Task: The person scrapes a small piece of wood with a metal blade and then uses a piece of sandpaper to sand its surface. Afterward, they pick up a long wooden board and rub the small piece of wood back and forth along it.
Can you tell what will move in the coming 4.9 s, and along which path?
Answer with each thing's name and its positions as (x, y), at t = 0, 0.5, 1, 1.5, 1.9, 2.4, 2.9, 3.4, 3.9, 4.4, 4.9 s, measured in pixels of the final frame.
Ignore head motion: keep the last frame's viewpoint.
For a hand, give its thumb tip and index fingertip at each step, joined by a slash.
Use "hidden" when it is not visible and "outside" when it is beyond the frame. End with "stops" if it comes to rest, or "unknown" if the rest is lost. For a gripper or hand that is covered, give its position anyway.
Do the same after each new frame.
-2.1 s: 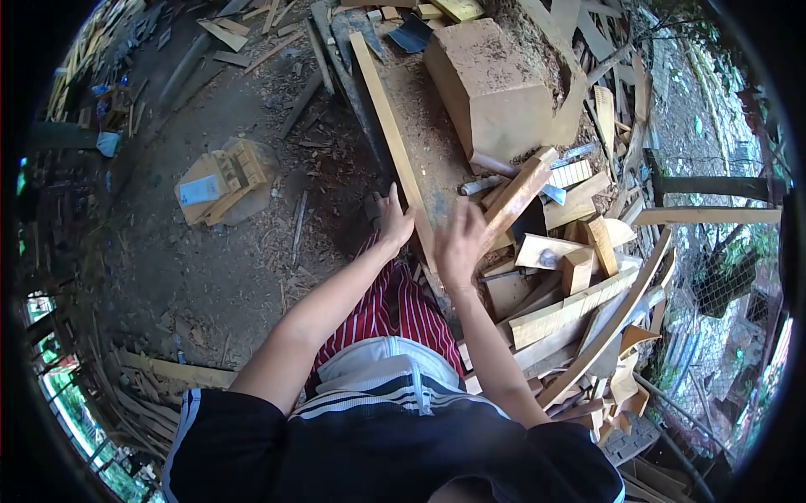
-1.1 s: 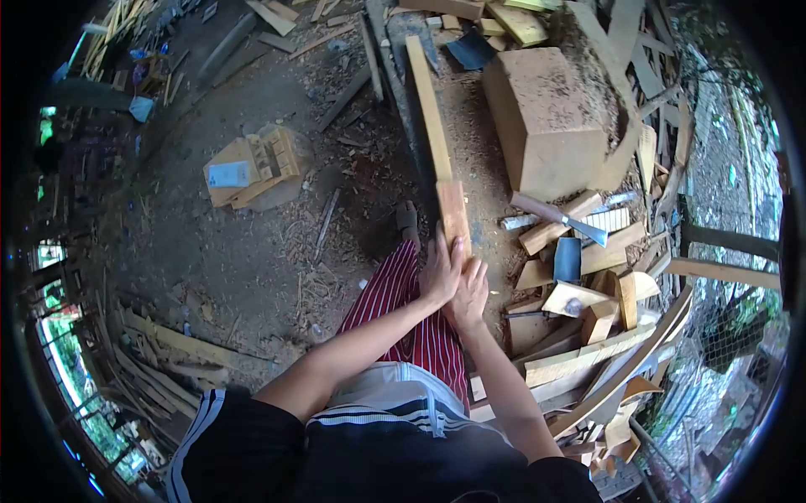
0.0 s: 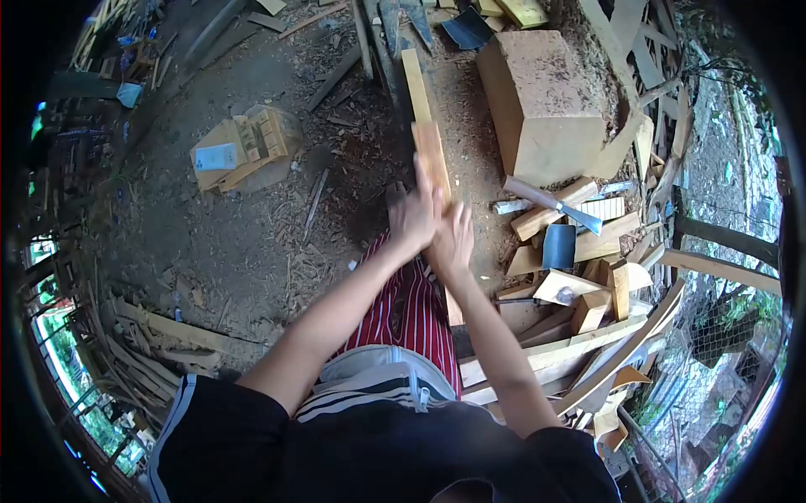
short reddish wooden block: (435, 180) (434, 181) (405, 55) (444, 224) (421, 81) (429, 102) (450, 196) (489, 204) (475, 221) (449, 192) (417, 65)
long pale wooden board: (435, 182) (435, 182) (435, 182) (435, 182) (435, 182) (435, 182) (435, 182) (434, 150) (429, 160) (427, 149) (427, 149)
left hand: (442, 192)/(413, 155) (435, 196)/(407, 158) (410, 55)/(384, 37) (450, 241)/(420, 201) (423, 79)/(395, 54) (433, 101)/(403, 72) (444, 207)/(421, 182) (452, 214)/(430, 190) (430, 213)/(419, 201) (414, 180)/(397, 156) (413, 63)/(400, 53)
right hand: (432, 223)/(440, 197) (426, 224)/(436, 194) (409, 95)/(407, 73) (442, 267)/(447, 246) (417, 114)/(418, 85) (425, 137)/(425, 114) (446, 235)/(445, 205) (476, 232)/(501, 195) (462, 252)/(485, 214) (441, 231)/(453, 190) (413, 104)/(416, 72)

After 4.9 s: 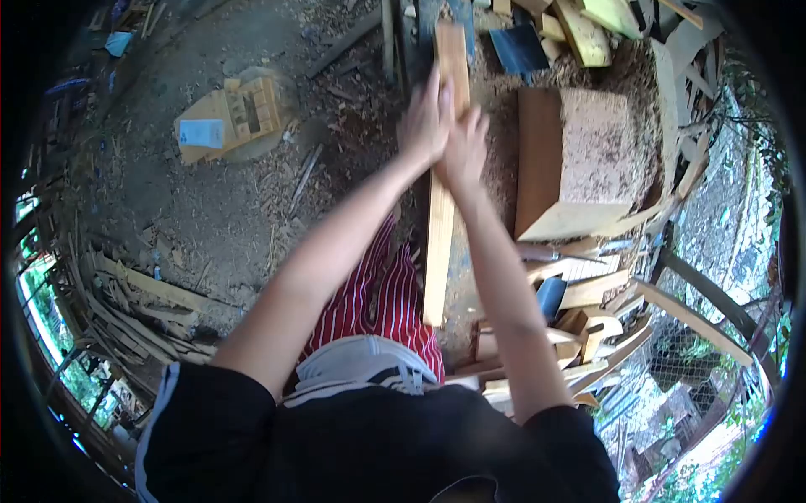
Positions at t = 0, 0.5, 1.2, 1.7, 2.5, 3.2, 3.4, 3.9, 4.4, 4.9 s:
short reddish wooden block: (453, 91) (447, 179) (453, 101) (445, 206) (457, 53) (447, 159) (453, 72) (457, 208) (493, 281) (482, 276)
left hand: (451, 93)/(436, 69) (450, 190)/(427, 145) (458, 105)/(433, 62) (445, 221)/(431, 174) (460, 55)/(438, 18) (448, 181)/(433, 135) (456, 80)/(437, 41) (458, 222)/(443, 179) (447, 240)/(421, 204) (435, 216)/(430, 207)
right hand: (438, 135)/(451, 97) (431, 222)/(438, 192) (437, 146)/(457, 110) (433, 248)/(444, 217) (449, 93)/(457, 66) (440, 213)/(448, 180) (444, 120)/(452, 92) (445, 250)/(456, 221) (463, 306)/(497, 293) (454, 302)/(489, 286)

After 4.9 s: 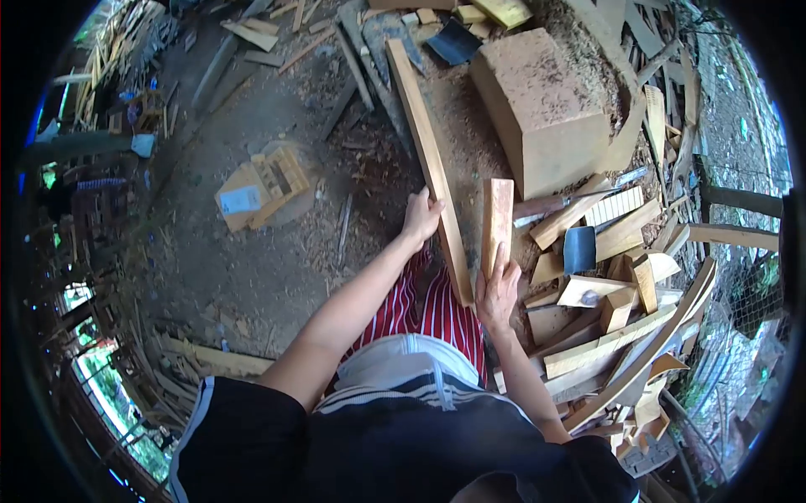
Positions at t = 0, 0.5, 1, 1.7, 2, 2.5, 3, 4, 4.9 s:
short reddish wooden block: (496, 239) (453, 228) (408, 105) (434, 223) (422, 163) (401, 68) (433, 199) (435, 218) (398, 63)
long pale wooden board: (435, 174) (426, 162) (424, 154) stops
left hand: (440, 202)/(435, 198) (426, 201)/(423, 193) (407, 105)/(386, 91) (436, 236)/(408, 207) (425, 177)/(395, 150) (402, 69)/(377, 57) (434, 214)/(410, 187) (436, 229)/(411, 202) (395, 64)/(382, 54)
right hand: (480, 274)/(503, 244) (450, 268)/(461, 233) (407, 146)/(412, 114) (439, 268)/(433, 237) (428, 212)/(421, 178) (402, 107)/(399, 86) (436, 248)/(429, 220) (438, 259)/(430, 232) (403, 102)/(397, 84)

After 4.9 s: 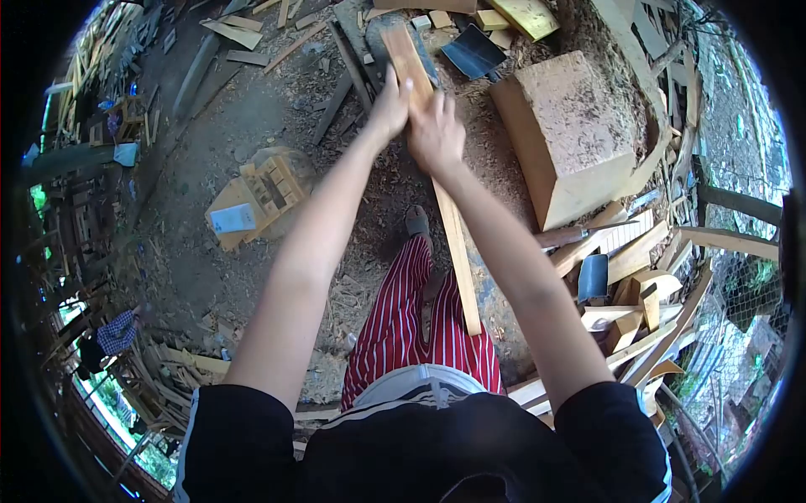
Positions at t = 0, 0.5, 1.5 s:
short reddish wooden block: (412, 78) (448, 235) (452, 252)
left hand: (408, 79)/(389, 63) (449, 247)/(424, 218) (452, 265)/(428, 235)
right hand: (419, 127)/(412, 104) (455, 279)/(442, 252) (459, 294)/(447, 270)

